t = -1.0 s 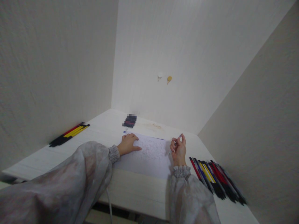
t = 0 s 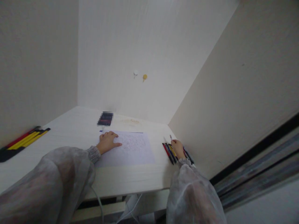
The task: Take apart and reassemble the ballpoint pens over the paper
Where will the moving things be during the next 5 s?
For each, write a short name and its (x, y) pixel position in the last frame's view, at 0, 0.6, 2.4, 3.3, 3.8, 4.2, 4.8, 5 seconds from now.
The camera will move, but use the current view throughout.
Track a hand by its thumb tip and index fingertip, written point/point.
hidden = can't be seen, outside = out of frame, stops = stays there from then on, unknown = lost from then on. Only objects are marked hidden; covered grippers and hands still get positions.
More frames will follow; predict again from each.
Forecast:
gray ballpoint pen: (172, 141) (180, 149) hidden hidden hidden hidden hidden hidden
yellow ballpoint pen barrel: (34, 139) (34, 139) hidden (129, 138) (132, 135) stops
black pen grip tip: hidden hidden hidden (112, 134) (123, 131) (121, 131) stops
right hand: (172, 141)/(171, 143) (179, 148)/(179, 148) (137, 137)/(135, 138) (133, 136)/(130, 140) (137, 134)/(137, 139) (135, 135)/(134, 138) (136, 134)/(135, 137) (138, 133)/(136, 134)

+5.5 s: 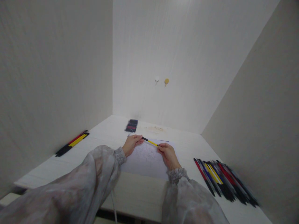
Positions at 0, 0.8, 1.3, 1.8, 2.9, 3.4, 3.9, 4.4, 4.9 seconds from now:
yellow ballpoint pen barrel: (153, 144) (154, 143) (160, 146) hidden (163, 149) stops
black pen grip tip: (145, 139) (144, 138) (142, 138) (137, 139) hidden hidden hidden hidden hidden
thin ink refill: hidden hidden (150, 142) (146, 148) (146, 150) (146, 149) (153, 150) (153, 150) (154, 153)
left hand: (143, 136)/(143, 138) (142, 136)/(142, 137) (141, 135)/(140, 137) (137, 134)/(134, 136) (139, 144)/(136, 143) (141, 146)/(142, 146) (143, 143)/(144, 142) (144, 148)/(145, 148) (143, 144)/(143, 143)
right hand: (159, 144)/(160, 145) (159, 145)/(161, 145) (166, 146)/(166, 146) unknown

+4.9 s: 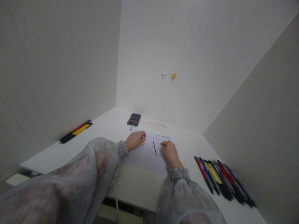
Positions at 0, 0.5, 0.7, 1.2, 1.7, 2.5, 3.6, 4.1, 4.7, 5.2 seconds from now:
yellow ballpoint pen barrel: (166, 144) (168, 147) (168, 146) (172, 149) (174, 152) stops
thin ink refill: (155, 148) (155, 148) (155, 148) (155, 148) (155, 148) (155, 148) (155, 147) (156, 146) (149, 144) (149, 143)
left hand: (145, 138)/(145, 137) (141, 134)/(139, 135) (140, 138)/(137, 136) (139, 137)/(138, 135) (134, 123)/(133, 124) unknown
right hand: (165, 146)/(161, 144) (172, 144)/(171, 144) (170, 148)/(170, 148) (174, 149)/(175, 150) (198, 142)/(195, 145) (194, 145)/(193, 148) (158, 151)/(158, 151) (158, 151)/(158, 151) (153, 150)/(151, 151) (152, 149)/(150, 149)

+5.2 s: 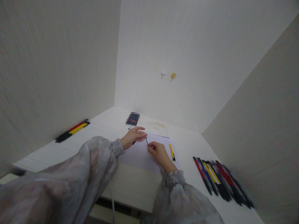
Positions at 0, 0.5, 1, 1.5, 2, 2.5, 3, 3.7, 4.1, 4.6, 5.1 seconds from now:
black pen grip tip: (134, 142) (134, 142) (140, 133) (142, 131) (143, 132) (149, 142) (147, 143) (141, 136) (139, 136) (140, 137) (141, 138)
thin ink refill: (147, 142) (150, 139) (152, 136) (147, 142) (147, 142) (154, 141) (152, 137) (144, 129) (141, 130) (143, 132) (144, 133)
left hand: (146, 134)/(145, 130) (145, 133)/(144, 128) (142, 134)/(138, 136) (141, 127)/(142, 130) (143, 128)/(143, 131) (149, 143)/(148, 141) (150, 141)/(151, 142) (147, 135)/(148, 134) (149, 137)/(147, 138) (150, 141)/(150, 141) (151, 143)/(149, 143)
right hand: (150, 148)/(148, 148) (151, 144)/(150, 145) (153, 142)/(151, 143) (150, 148)/(148, 149) (150, 147)/(148, 147) (155, 140)/(156, 137) (166, 135)/(164, 133) (161, 146)/(161, 147) (162, 148)/(159, 147) (154, 141)/(151, 141) (151, 141)/(152, 141)

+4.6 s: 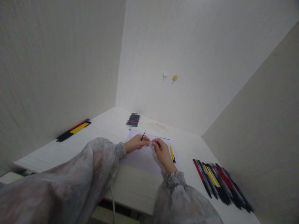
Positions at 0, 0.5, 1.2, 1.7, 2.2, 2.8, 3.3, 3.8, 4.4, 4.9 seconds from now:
yellow ballpoint pen barrel: (172, 154) (172, 154) (161, 149) (155, 146) (152, 147) (157, 141) (157, 141) (153, 143) stops
thin ink refill: (144, 134) (145, 134) (141, 132) (138, 129) (141, 130) (148, 132) (149, 136) hidden hidden hidden
left hand: (151, 143)/(150, 143) (151, 144)/(150, 145) (150, 140)/(150, 139) (148, 137)/(147, 136) (149, 139)/(149, 138) (146, 132)/(146, 134) (146, 135)/(145, 136) (145, 142)/(150, 137) stops
right hand: (155, 143)/(152, 143) (152, 143)/(153, 143) (172, 150)/(172, 151) (157, 147)/(155, 145) (153, 148)/(151, 146) (157, 142)/(157, 141) (158, 142)/(157, 140) (155, 144)/(153, 142) stops

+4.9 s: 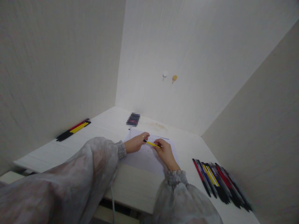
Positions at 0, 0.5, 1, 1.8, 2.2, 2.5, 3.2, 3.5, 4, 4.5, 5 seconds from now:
yellow ballpoint pen barrel: (153, 144) (153, 145) (154, 142) (154, 141) (154, 142) (154, 141) (155, 140) (164, 139) (182, 150) stops
black pen grip tip: (145, 141) (145, 142) (144, 140) (144, 139) (144, 140) (144, 139) (146, 139) (151, 140) (171, 152) stops
left hand: (144, 143)/(150, 138) (144, 144)/(150, 138) (144, 142)/(149, 136) (144, 142)/(149, 135) (145, 142)/(149, 135) (145, 142)/(149, 135) (146, 140)/(150, 138) (150, 144)/(149, 130) (145, 144)/(145, 142) stops
right hand: (154, 145)/(154, 143) (158, 142)/(156, 142) (157, 142)/(158, 139) (158, 142)/(158, 142) (158, 141)/(158, 142) (158, 141)/(159, 140) (161, 139)/(159, 144) (171, 136)/(170, 137) (192, 145)/(189, 144) stops

